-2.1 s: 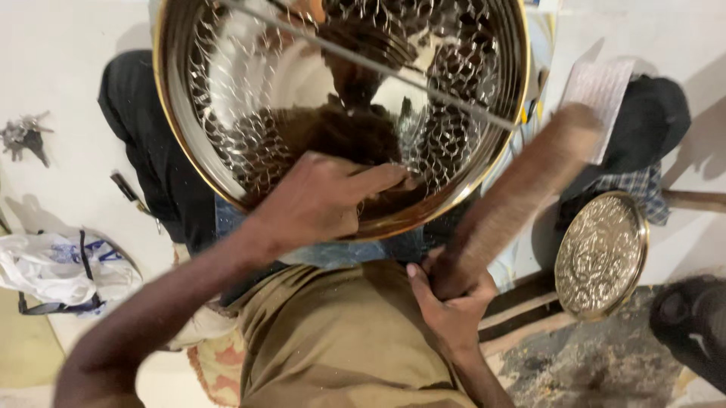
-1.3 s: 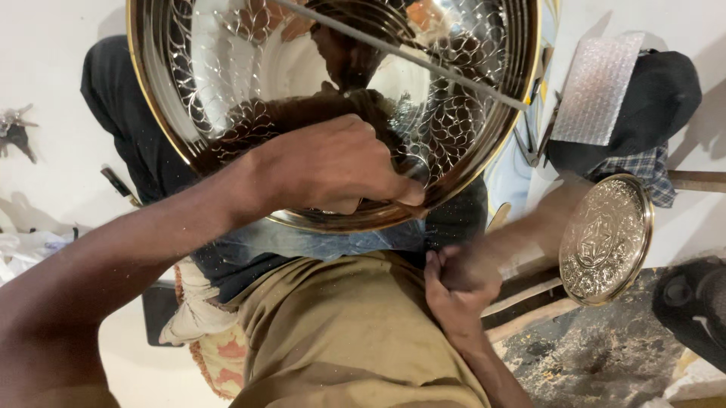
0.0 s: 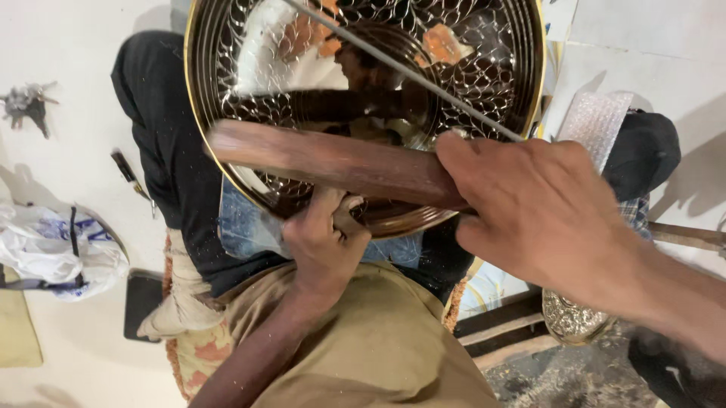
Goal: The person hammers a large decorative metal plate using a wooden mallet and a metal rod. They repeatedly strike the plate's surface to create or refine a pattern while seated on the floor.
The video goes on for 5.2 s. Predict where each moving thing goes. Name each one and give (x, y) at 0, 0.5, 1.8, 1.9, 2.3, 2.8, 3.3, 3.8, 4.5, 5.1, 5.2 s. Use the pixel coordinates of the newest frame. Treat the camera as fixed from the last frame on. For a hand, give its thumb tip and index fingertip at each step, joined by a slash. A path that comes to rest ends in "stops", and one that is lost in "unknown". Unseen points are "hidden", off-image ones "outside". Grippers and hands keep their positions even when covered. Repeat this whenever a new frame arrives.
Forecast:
wooden mallet stick: (346, 164) (370, 150) (357, 142) (345, 123) (378, 123) (440, 112) (366, 151) (330, 120) (434, 172) (461, 254) (454, 230)
small metal chisel: (349, 206) (378, 199) (385, 191) (387, 191) (372, 168) (407, 176) (371, 190) (375, 188) (399, 208) (420, 227) (418, 219)
left hand: (340, 208)/(344, 193) (364, 210)/(373, 183) (371, 204)/(385, 167) (376, 206)/(389, 175) (359, 184)/(380, 162) (371, 197)/(403, 163) (357, 202)/(367, 169) (366, 201)/(374, 170) (366, 195)/(418, 181) (414, 211)/(422, 208) (390, 191)/(408, 200)
right hand: (486, 212)/(470, 181) (526, 206)/(515, 193) (490, 202)/(492, 163) (500, 204)/(492, 175) (491, 212)/(487, 181) (481, 219)/(493, 189) (506, 208)/(502, 187) (482, 201)/(491, 151) (464, 254)/(487, 228) (430, 270)/(446, 267) (429, 271)/(447, 268)

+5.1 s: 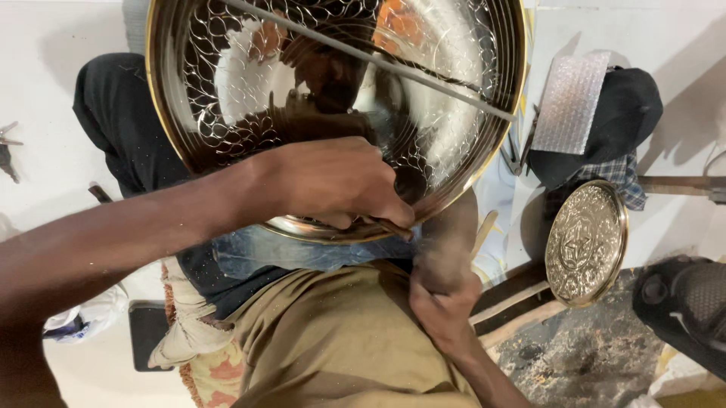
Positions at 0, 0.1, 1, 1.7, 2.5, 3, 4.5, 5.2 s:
wooden mallet stick: (447, 244) (436, 220) (236, 117) (324, 171) (366, 145) (291, 143) (461, 214) (435, 221)
small metal chisel: (394, 228) (393, 218) hidden hidden (357, 200) (357, 212) (408, 228) (388, 224)
left hand: (384, 212)/(392, 208) (360, 194)/(381, 200) (327, 201)/(331, 169) (339, 210)/(345, 174) (344, 217)/(351, 182) (348, 221)/(347, 202) (386, 211)/(421, 219) (362, 216)/(387, 212)
right hand: (418, 265)/(434, 259) (417, 266)/(435, 260) (454, 208)/(448, 173) (476, 199)/(461, 172) (445, 227)/(453, 195) (456, 200)/(441, 162) (426, 282)/(441, 268) (436, 270)/(450, 252)

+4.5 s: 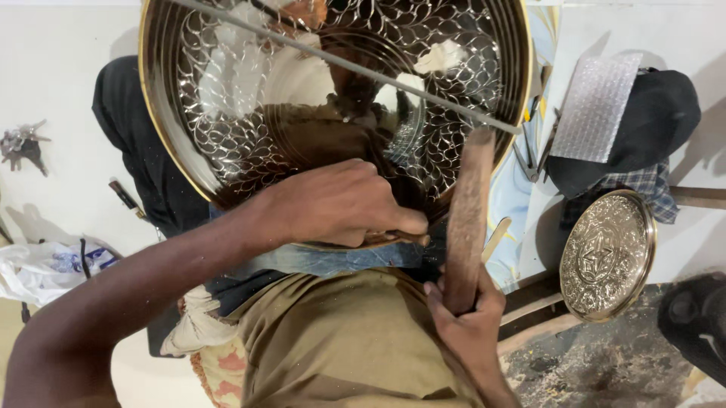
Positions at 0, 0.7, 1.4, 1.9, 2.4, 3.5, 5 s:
wooden mallet stick: (468, 221) (441, 227) (438, 174) (349, 127) (332, 173) (434, 211) (470, 204)
small metal chisel: (408, 237) (391, 230) (337, 183) (353, 197) (357, 206) (392, 218) (402, 203)
left hand: (386, 218)/(422, 228) (364, 221)/(390, 218) (353, 201)/(352, 179) (343, 203)/(353, 183) (347, 205)/(359, 183) (371, 216)/(410, 212) (368, 214)/(399, 202)
right hand: (430, 289)/(446, 276) (440, 278)/(455, 260) (428, 252)/(444, 240) (437, 217)/(441, 181) (452, 206)/(449, 166) (455, 273)/(474, 246) (448, 273)/(467, 243)

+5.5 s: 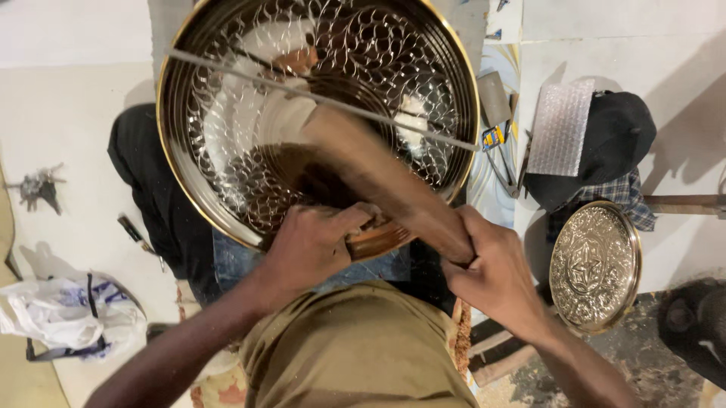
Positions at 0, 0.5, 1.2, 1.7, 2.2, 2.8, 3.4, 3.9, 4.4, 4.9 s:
wooden mallet stick: (391, 185) (416, 144) (298, 178) (334, 193) (397, 166) (444, 226) (450, 227) (398, 165) (353, 184) (414, 129)
small metal chisel: (372, 219) (331, 204) (341, 225) (356, 216) (371, 209) (399, 232) (393, 215) (371, 201) (351, 219) (336, 191)
left hand: (346, 244)/(370, 216) (326, 218)/(336, 195) (330, 226)/(337, 207) (340, 228)/(351, 205) (341, 229)/(364, 207) (373, 229)/(399, 221) (362, 223)/(398, 214) (343, 220)/(363, 200) (340, 222)/(360, 202) (334, 211)/(337, 183)
right hand: (444, 259)/(448, 224) (415, 248)/(425, 222) (442, 215)/(432, 192) (449, 222)/(435, 192) (466, 256)/(469, 219) (418, 287)/(434, 280) (431, 276)/(449, 262) (447, 255)/(453, 216) (439, 245)/(439, 205) (413, 230)/(425, 199)

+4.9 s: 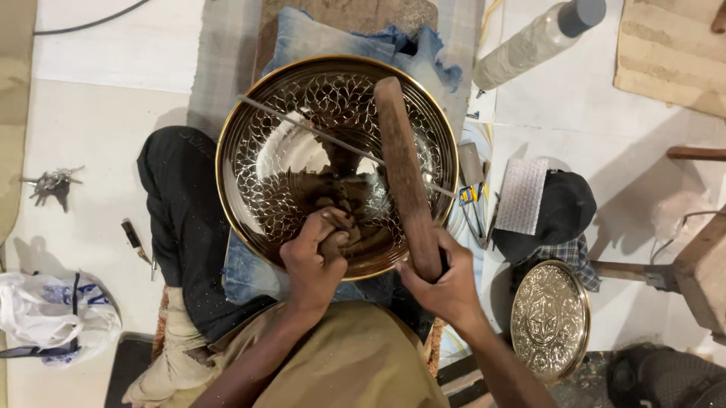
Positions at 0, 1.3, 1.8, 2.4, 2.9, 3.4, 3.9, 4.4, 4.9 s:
wooden mallet stick: (407, 179) (378, 194) (416, 233) (409, 258) (408, 188) (340, 211) (332, 197) (298, 178) (349, 211)
small metal chisel: (337, 221) (367, 228) (385, 244) (369, 236) (355, 229) (346, 240) (337, 234) (340, 233) (362, 234)
left hand: (333, 238)/(340, 214) (341, 247)/(361, 224) (347, 241)/(381, 233) (344, 242)/(379, 242) (334, 249)/(352, 221) (337, 252)/(347, 219) (327, 241)/(334, 215) (330, 244)/(334, 218) (339, 245)/(350, 227)
right hand: (398, 262)/(411, 236) (433, 267)/(436, 234) (406, 297)/(419, 282) (413, 303)/(425, 288) (442, 273)/(446, 233) (430, 260)/(424, 222) (417, 256)/(408, 214) (423, 244)/(415, 220) (438, 262)/(431, 217)

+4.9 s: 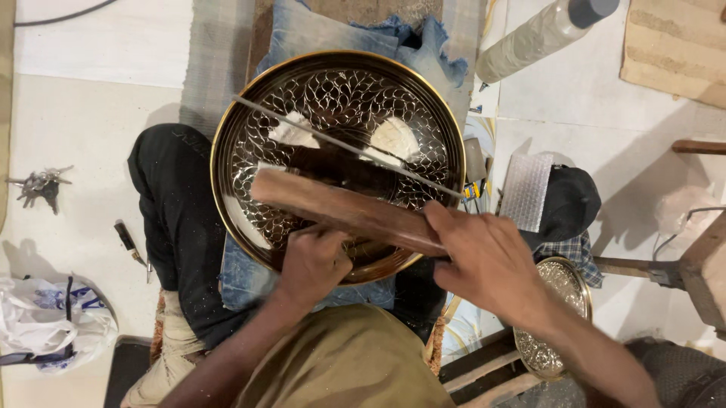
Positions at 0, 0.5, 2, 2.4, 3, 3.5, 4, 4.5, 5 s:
wooden mallet stick: (349, 212) (437, 227) (318, 192) (313, 200) (303, 209) (368, 189) (460, 266) (383, 216) (482, 234)
small metal chisel: (364, 235) (387, 235) (339, 238) (330, 238) (346, 228) (360, 220) (382, 243) (355, 217) (322, 186)
left hand: (339, 246)/(350, 228) (345, 237)/(382, 224) (330, 252)/(331, 215) (328, 242)/(329, 222) (329, 244)/(327, 234) (333, 233)/(355, 216) (342, 232)/(379, 228) (342, 229)/(365, 217) (326, 197)/(335, 180)
right hand: (443, 264)/(435, 217) (414, 297)/(424, 280) (432, 260)/(424, 223) (425, 255)/(412, 216) (416, 245)/(407, 208) (425, 265)/(430, 235) (406, 302)/(421, 292) (427, 287)/(435, 257) (400, 286)/(419, 267)

